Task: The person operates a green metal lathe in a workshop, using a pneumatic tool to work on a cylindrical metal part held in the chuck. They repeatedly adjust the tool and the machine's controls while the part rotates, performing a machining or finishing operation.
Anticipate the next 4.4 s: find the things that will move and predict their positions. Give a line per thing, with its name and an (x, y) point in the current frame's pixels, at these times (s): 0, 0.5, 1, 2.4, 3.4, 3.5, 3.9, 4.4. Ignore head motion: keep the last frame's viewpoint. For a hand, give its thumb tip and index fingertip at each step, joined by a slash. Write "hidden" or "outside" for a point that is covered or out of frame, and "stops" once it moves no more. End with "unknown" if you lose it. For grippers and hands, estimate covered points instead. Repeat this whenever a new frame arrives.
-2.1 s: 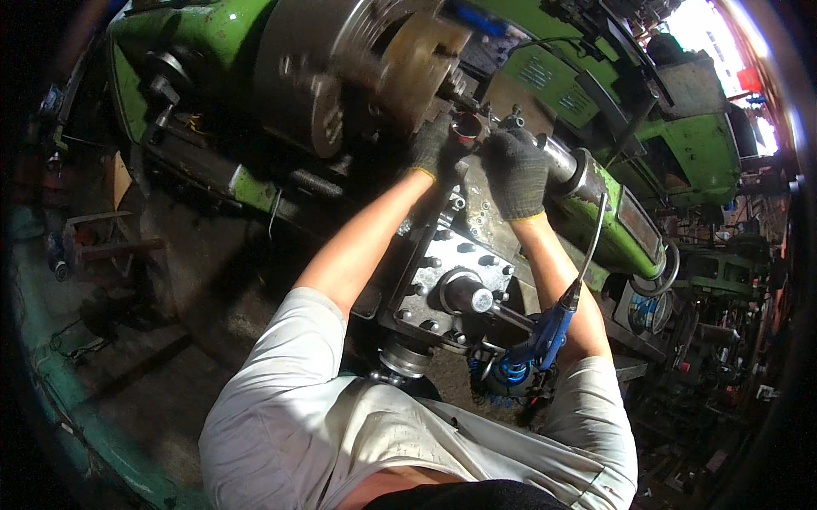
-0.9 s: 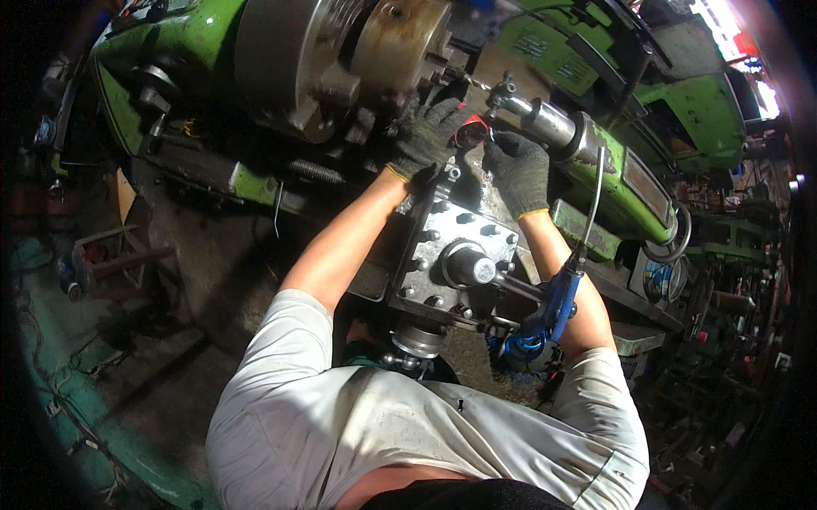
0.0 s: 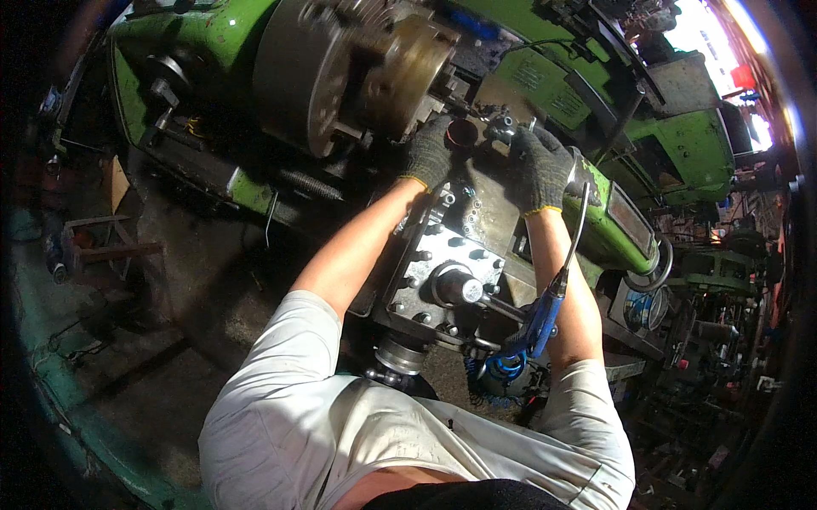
small red cup: (462, 133) (454, 133) (461, 131) (476, 211) stops
left hand: (466, 147)/(456, 124) (452, 142)/(440, 117) (470, 152)/(455, 126) (466, 193)/(475, 174) (255, 195)/(271, 195) (240, 193)/(257, 189) (452, 320)/(453, 229) (455, 321)/(440, 222)
right hand: (521, 131)/(519, 129) (485, 153)/(489, 141) (486, 142)/(486, 136) (496, 214)/(499, 201) (671, 258)/(661, 254) (662, 256)/(647, 255) (662, 262)/(654, 254) (664, 254)/(654, 248)

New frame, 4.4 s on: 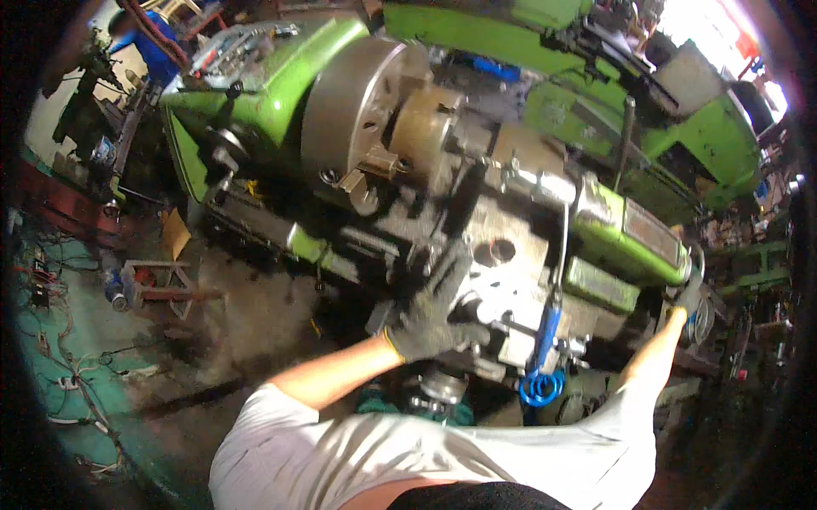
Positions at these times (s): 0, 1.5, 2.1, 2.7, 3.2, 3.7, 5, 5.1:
metal tailstock handwheel: (692, 270) (690, 287) stops
left hand: (483, 341)/(465, 256) (346, 370)/(344, 364) (338, 380)/(332, 376) (344, 366)/(341, 363) (342, 369)/(336, 368) (344, 365)/(338, 365) (346, 368)/(340, 364) (349, 370)/(344, 367)
right hand: (700, 263)/(692, 259) (606, 271)/(607, 241) (573, 260)/(569, 249) (574, 256)/(573, 256) (572, 256)/(568, 254) (573, 259)/(571, 257) (572, 263)/(566, 258) (572, 266)/(567, 261)

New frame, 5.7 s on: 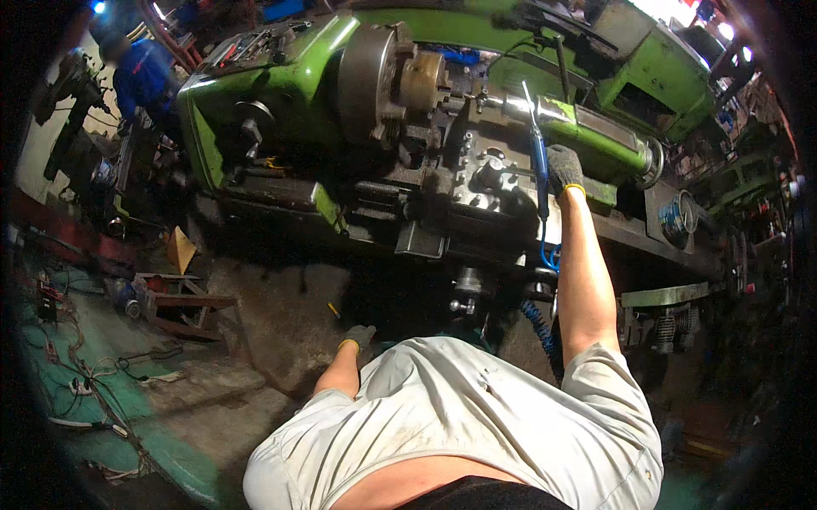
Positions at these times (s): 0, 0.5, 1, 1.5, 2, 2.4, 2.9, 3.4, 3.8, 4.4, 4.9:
left hand: (376, 330)/(370, 333) (375, 332)/(370, 333) (370, 329)/(366, 326) (372, 332)/(370, 329) (383, 344)/(380, 341) (385, 362)/(382, 360) (380, 319)/(378, 320) (385, 326)/(375, 329) (391, 325)/(380, 323) (387, 326)/(378, 331) (386, 330)/(378, 333)
right hand: (547, 149)/(544, 156) (548, 151)/(544, 156) (546, 151)/(545, 154) (529, 155)/(528, 152) (518, 147)/(522, 148) (518, 150)/(521, 151) (533, 153)/(528, 150) (536, 153)/(532, 153) stops

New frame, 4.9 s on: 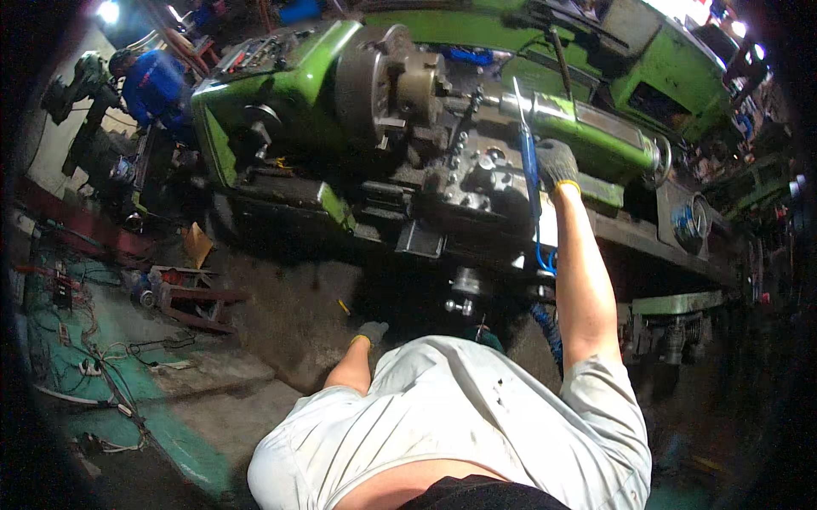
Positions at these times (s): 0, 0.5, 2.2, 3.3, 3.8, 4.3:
left hand: (390, 328)/(383, 331) (389, 328)/(385, 330) (392, 325)/(387, 329) (407, 328)/(401, 330) (408, 345)/(404, 345) (402, 330)/(398, 339)
right hand: (538, 152)/(537, 151) (538, 151)/(537, 151) (541, 153)/(540, 153) (530, 147)/(528, 148) stops

